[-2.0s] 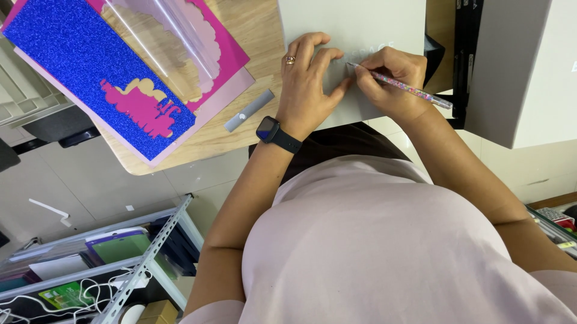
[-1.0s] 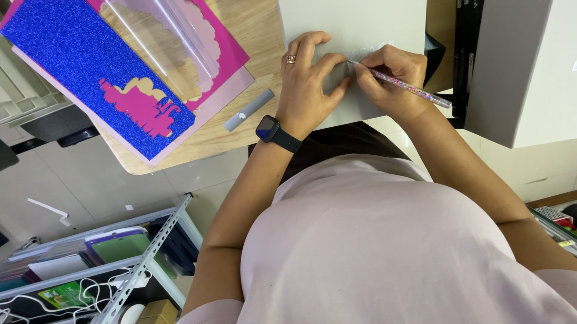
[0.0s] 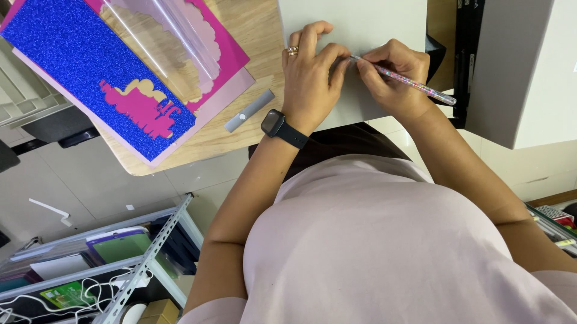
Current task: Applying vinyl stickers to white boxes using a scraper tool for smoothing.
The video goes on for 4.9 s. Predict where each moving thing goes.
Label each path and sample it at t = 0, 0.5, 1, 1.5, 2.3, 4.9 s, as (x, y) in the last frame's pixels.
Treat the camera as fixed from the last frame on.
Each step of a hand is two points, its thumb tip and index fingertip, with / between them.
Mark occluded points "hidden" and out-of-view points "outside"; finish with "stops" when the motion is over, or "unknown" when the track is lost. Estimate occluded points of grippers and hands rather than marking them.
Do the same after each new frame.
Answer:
glittery weeding pen: (405, 80) (418, 88) (374, 109) (374, 108) (367, 107) hidden
left hand: (344, 62)/(344, 62) (343, 56)/(342, 59) (343, 51)/(338, 57) (342, 47)/(338, 52) (327, 44)/(331, 31) (340, 159)/(344, 103)
right hand: (362, 59)/(368, 64) (381, 59)/(372, 58) (365, 90)/(360, 90) (366, 88)/(358, 86) (342, 104)/(347, 80) unknown

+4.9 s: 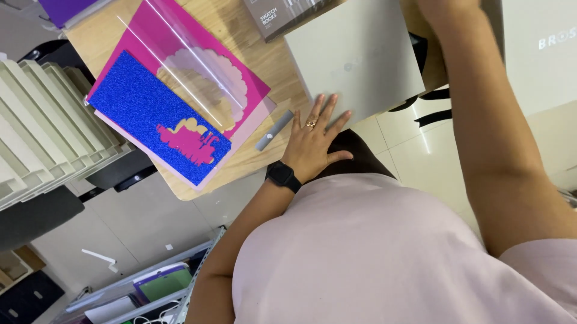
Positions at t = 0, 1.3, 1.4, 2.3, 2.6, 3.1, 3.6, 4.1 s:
orange scraper: hidden (376, 60) (398, 56) (403, 48) (398, 53) (408, 42) hidden hidden
left hand: (356, 158)/(351, 112) (346, 173)/(347, 125) (345, 173)/(346, 124) (348, 175)/(347, 122) (347, 177)/(345, 124) (349, 173)/(345, 124) (301, 150)/(270, 149) (286, 162)/(256, 160)

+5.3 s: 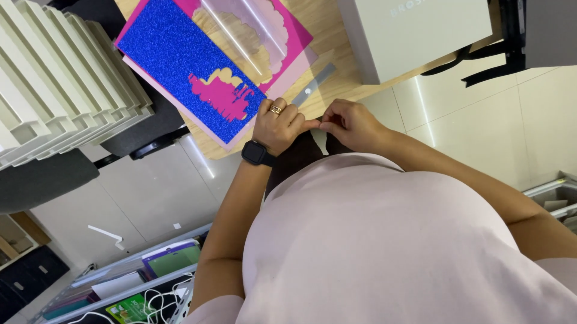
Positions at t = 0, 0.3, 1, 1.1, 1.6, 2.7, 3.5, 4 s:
left hand: (322, 122)/(294, 126) (296, 115)/(295, 108) (303, 121)/(302, 105) (303, 116)/(302, 104) (354, 56)/(348, 29) (381, 240)/(394, 240) outside outside
right hand: (322, 125)/(326, 124) (316, 89)/(320, 89) (319, 75)/(322, 73) (324, 72)/(321, 68) (420, 23)/outside (314, 233)/(323, 229) outside outside

